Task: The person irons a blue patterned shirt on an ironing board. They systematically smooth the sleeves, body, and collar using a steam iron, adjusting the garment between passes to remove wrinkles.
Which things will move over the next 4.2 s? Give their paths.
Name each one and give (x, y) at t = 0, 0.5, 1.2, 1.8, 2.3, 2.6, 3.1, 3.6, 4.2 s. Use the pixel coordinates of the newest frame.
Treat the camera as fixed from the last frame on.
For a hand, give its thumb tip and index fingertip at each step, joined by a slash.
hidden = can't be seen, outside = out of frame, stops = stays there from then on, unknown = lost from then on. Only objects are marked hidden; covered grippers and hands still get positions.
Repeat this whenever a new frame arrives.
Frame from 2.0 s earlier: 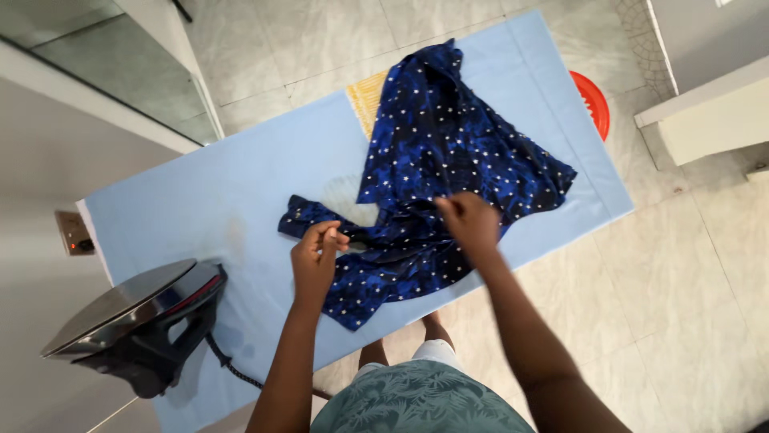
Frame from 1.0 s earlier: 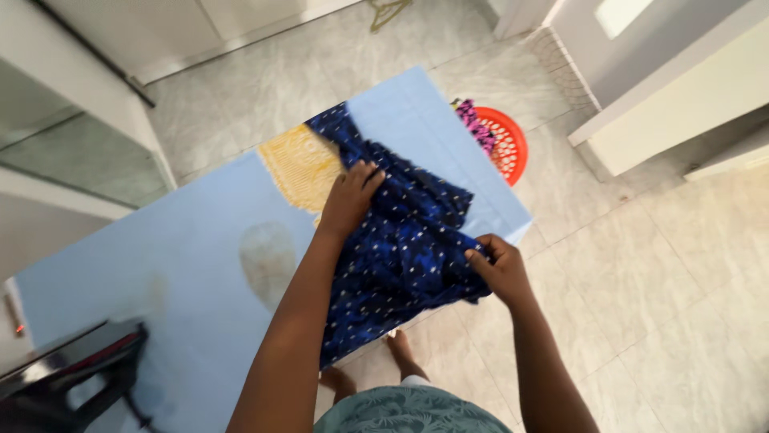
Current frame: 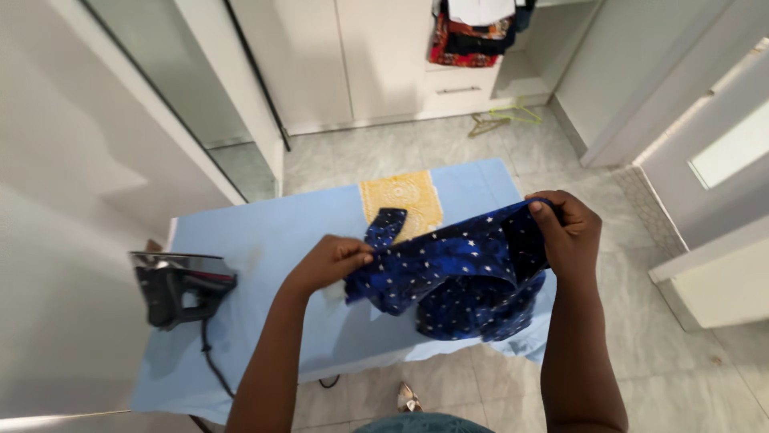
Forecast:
blue star-patterned shirt: (454, 274) (342, 333) (350, 317) (370, 246) (367, 254) (364, 262) (363, 249) (360, 242) (354, 267)
left hand: (371, 259)/(374, 257) (275, 294)/(253, 283) (274, 238)/(266, 240) (326, 177)/(316, 180) (332, 191)/(331, 190) (325, 190)/(315, 190) (325, 202)/(314, 201) (339, 200)/(327, 188) (288, 314)/(284, 311)
right hand: (535, 202)/(532, 200) (476, 253)/(477, 252) (436, 222)/(442, 221) (411, 171)/(418, 173) (380, 181)/(382, 185) (376, 174)/(383, 173) (355, 175)/(359, 172) (385, 188)/(404, 175) (338, 280)/(341, 288)

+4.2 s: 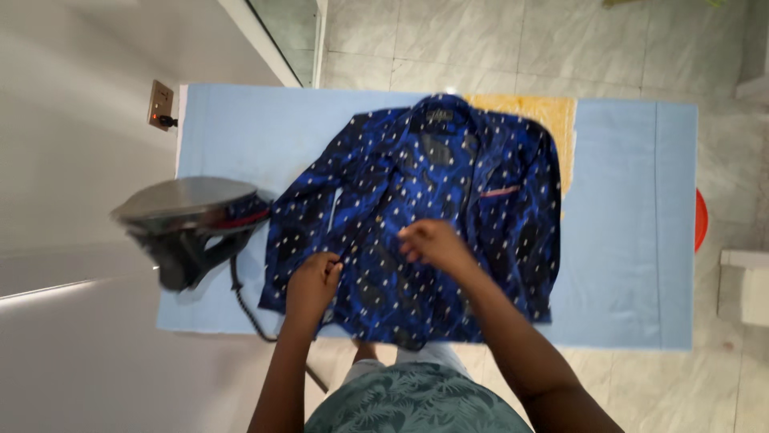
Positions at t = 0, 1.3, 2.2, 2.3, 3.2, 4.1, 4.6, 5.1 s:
blue star-patterned shirt: (427, 223) (421, 236) (429, 217) (425, 217) (416, 230) (416, 232) (407, 238) (407, 235)
left hand: (340, 265)/(335, 259) (368, 361)/(365, 354) (332, 192)/(321, 185) (331, 177)/(311, 163) (341, 275)/(326, 272) (330, 322)/(323, 317) (320, 323)/(316, 319) (312, 331)/(309, 328)
right hand: (404, 234)/(404, 239) (417, 158)/(416, 152) (399, 120)/(413, 96) (403, 107)/(412, 79) (357, 205)/(360, 198) (398, 238)/(408, 239) (359, 234)/(363, 219) (333, 181)/(337, 178)

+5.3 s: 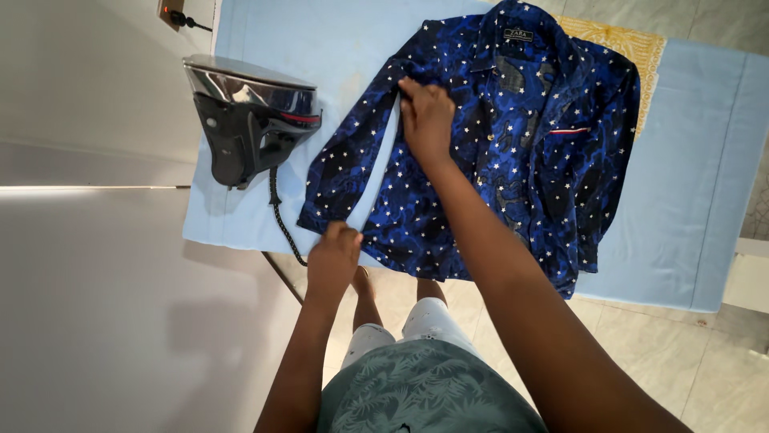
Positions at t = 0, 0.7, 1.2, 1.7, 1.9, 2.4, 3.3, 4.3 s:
blue star-patterned shirt: (490, 150) (506, 157) (485, 157) (497, 152) (489, 161) (494, 167) (471, 167) (479, 189)
left hand: (358, 238)/(353, 234) (446, 206)/(441, 186) (466, 133)/(452, 92) (559, 123)/(539, 88) (550, 105)/(554, 83) (527, 117)/(530, 74) (511, 310)/(503, 283) (469, 322)/(474, 309)
right hand: (406, 106)/(404, 85) (488, 176)/(510, 156) (486, 233)/(488, 225) (518, 217)/(533, 207) (539, 228)/(543, 219) (564, 228)/(582, 214) (513, 305)/(520, 294) (544, 315)/(558, 301)

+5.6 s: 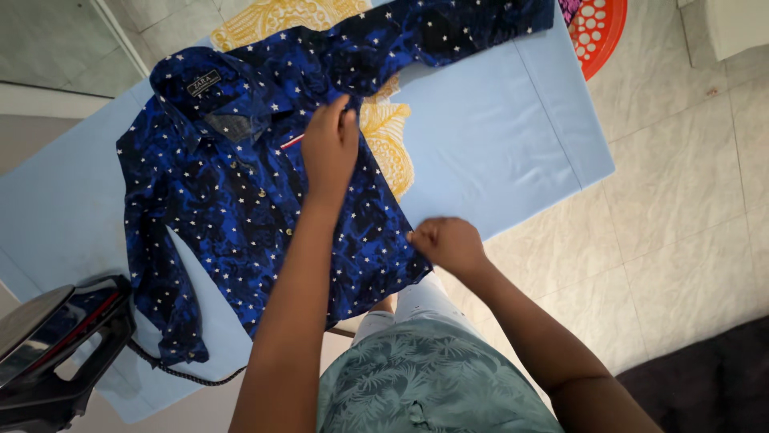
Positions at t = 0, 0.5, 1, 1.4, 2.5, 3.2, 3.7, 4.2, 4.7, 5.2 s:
blue star-patterned shirt: (274, 198) (273, 198) (265, 194) (261, 189) (261, 189) (253, 187) (231, 196) (234, 196) (218, 211) (218, 211)
black and silver steam iron: (58, 349) (58, 349) (58, 349) (58, 349) (58, 349) (58, 349) (58, 349) (58, 349) (58, 349) (18, 337)
left hand: (351, 116)/(345, 103) (361, 177)/(344, 141) (354, 181)/(331, 142) (270, 204)/(260, 189) (115, 366)/(91, 394) (131, 182)/(147, 193) (158, 231)/(120, 233) (216, 295)/(214, 301) (127, 361)/(98, 394) (35, 366)/(20, 382)
right hand: (415, 231)/(418, 236) (363, 183)/(375, 178) (290, 143)/(287, 103) (272, 118)/(269, 77) (170, 287)/(149, 235) (208, 229)/(192, 199) (136, 153)/(116, 146) (99, 120)/(87, 115) (162, 243)/(140, 200) (214, 188)/(211, 162)

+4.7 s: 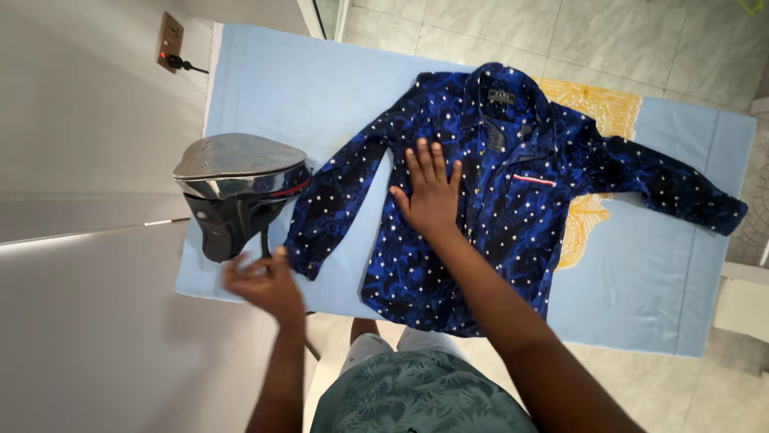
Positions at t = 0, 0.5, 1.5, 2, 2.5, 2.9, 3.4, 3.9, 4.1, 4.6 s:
blue star-patterned shirt: (475, 202) (475, 202) (475, 203) (468, 206) (458, 205) (462, 203) (471, 205) (465, 209) (463, 208) (480, 224)
black and silver steam iron: (240, 190) (257, 174) (435, 137) (436, 149) (415, 195) (420, 192) (434, 148) (419, 206) (420, 213) (412, 251)
left hand: (281, 250)/(235, 258) (270, 208)/(242, 210) (452, 112)/(431, 92) (455, 131)/(426, 103) (427, 182)/(403, 171) (437, 181)/(412, 159) (463, 130)/(440, 102) (440, 191)/(422, 159) (440, 204)/(425, 178) (433, 244)/(411, 213)
right hand: (390, 187)/(410, 149) (463, 181)/(481, 164) (479, 124)/(482, 125) (486, 118)/(483, 123) (465, 100)/(464, 88) (459, 100)/(468, 64) (524, 186)/(523, 180) (462, 128)/(470, 120) (467, 121)/(473, 116) (492, 185)/(491, 185)

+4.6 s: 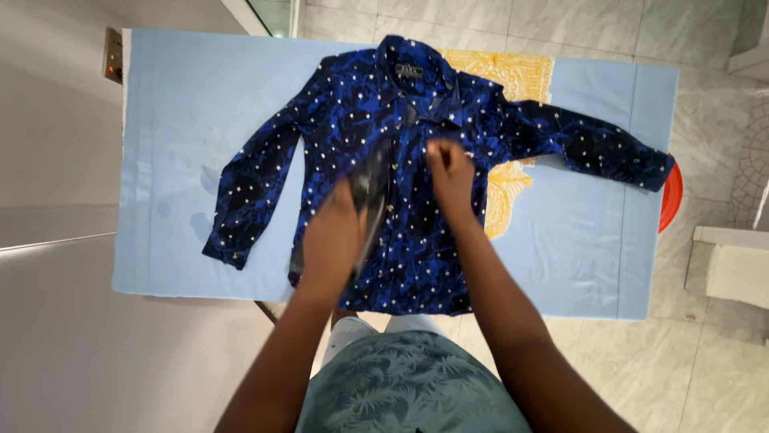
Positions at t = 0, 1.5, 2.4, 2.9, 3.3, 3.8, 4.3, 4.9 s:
blue star-patterned shirt: (394, 180) (394, 180) (407, 228) (399, 218) (406, 207) stops
black and silver steam iron: (348, 219) (338, 224) (335, 215) (347, 290) (340, 226) (361, 300) (311, 260) (341, 221)
left hand: (367, 209)/(342, 179) (357, 224)/(351, 193) (358, 207)/(342, 178) (361, 282)/(351, 247) (354, 212)/(336, 184) (379, 289)/(351, 259) (323, 242)/(294, 223) (357, 205)/(333, 176)
right hand: (431, 147)/(433, 148) (436, 147)/(440, 146) (389, 331)/(391, 326) (393, 318)/(395, 312) (396, 316)/(385, 311) (418, 296)/(419, 293) (380, 261)/(383, 239) (466, 224)/(464, 218)

